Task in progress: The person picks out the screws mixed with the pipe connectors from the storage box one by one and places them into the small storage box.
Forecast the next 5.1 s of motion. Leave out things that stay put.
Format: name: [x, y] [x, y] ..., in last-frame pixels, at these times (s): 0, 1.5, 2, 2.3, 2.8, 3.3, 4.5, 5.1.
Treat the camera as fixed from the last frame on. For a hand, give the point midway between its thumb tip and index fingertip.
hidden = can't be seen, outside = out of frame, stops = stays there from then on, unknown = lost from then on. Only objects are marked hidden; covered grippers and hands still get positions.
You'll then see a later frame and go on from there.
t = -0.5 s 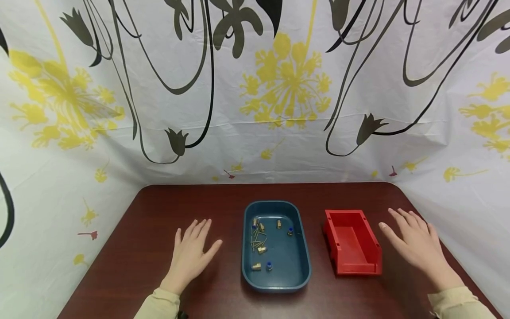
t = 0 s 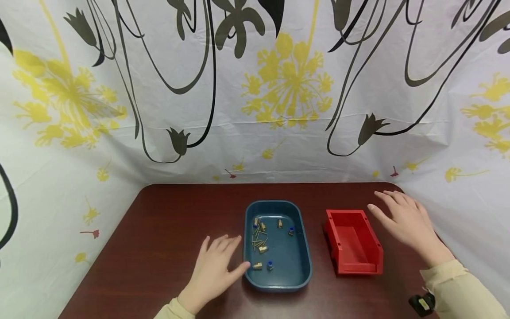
left hand: [250, 250] [254, 272] stops
right hand: [377, 201] [299, 196] [280, 202] [271, 207] [261, 216] [257, 222] [261, 234] [260, 235]

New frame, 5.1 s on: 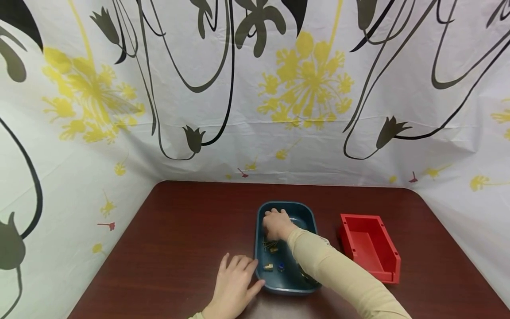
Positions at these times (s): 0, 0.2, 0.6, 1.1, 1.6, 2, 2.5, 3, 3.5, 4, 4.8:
right hand: [272, 237] [271, 235] [270, 234] [270, 234] [273, 235] [276, 234] [276, 232] [275, 234] [276, 236] [278, 231] [281, 225]

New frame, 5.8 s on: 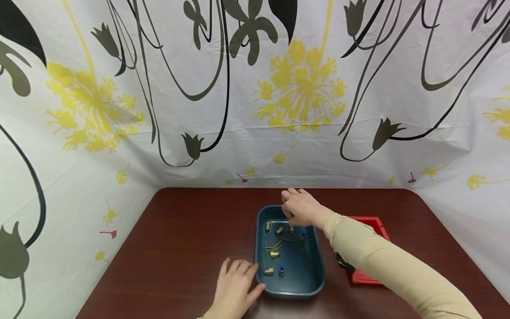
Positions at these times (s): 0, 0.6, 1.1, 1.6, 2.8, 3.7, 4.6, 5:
right hand: [295, 220] [310, 214] [328, 209] [346, 211] [365, 234] [366, 247] [362, 253] [365, 252]

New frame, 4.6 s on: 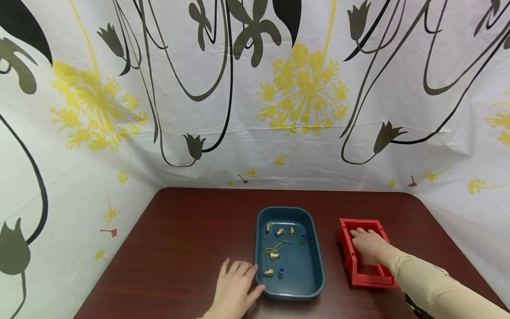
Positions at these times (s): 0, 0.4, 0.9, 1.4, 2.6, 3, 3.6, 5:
right hand: [362, 256] [366, 255] [371, 242] [368, 221] [302, 219] [286, 218] [279, 230] [287, 238]

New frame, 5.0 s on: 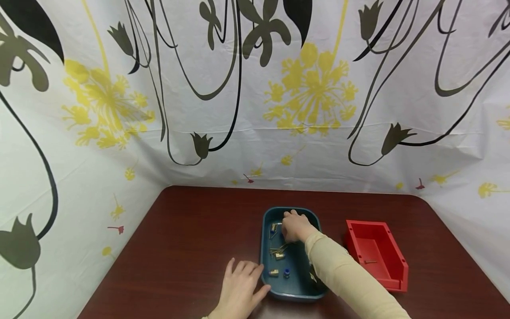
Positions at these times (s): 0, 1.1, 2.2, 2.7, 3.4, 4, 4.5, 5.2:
right hand: [293, 239] [292, 239] [290, 241] [287, 241] [288, 239] [286, 232] [288, 228] [294, 220]

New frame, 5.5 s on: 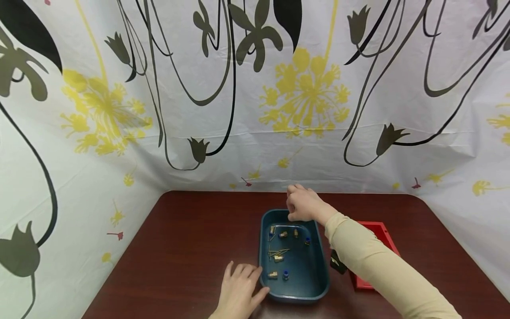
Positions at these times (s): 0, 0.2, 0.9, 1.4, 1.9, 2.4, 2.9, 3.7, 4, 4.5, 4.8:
small brass screw: [289, 219] [294, 215] [310, 210] [324, 209] [338, 210] [350, 216] [355, 225] [358, 237] [357, 241] [358, 242] [359, 246]
right hand: [296, 217] [300, 215] [317, 210] [332, 209] [347, 210] [359, 216] [363, 226] [365, 238] [364, 241] [365, 242] [366, 245]

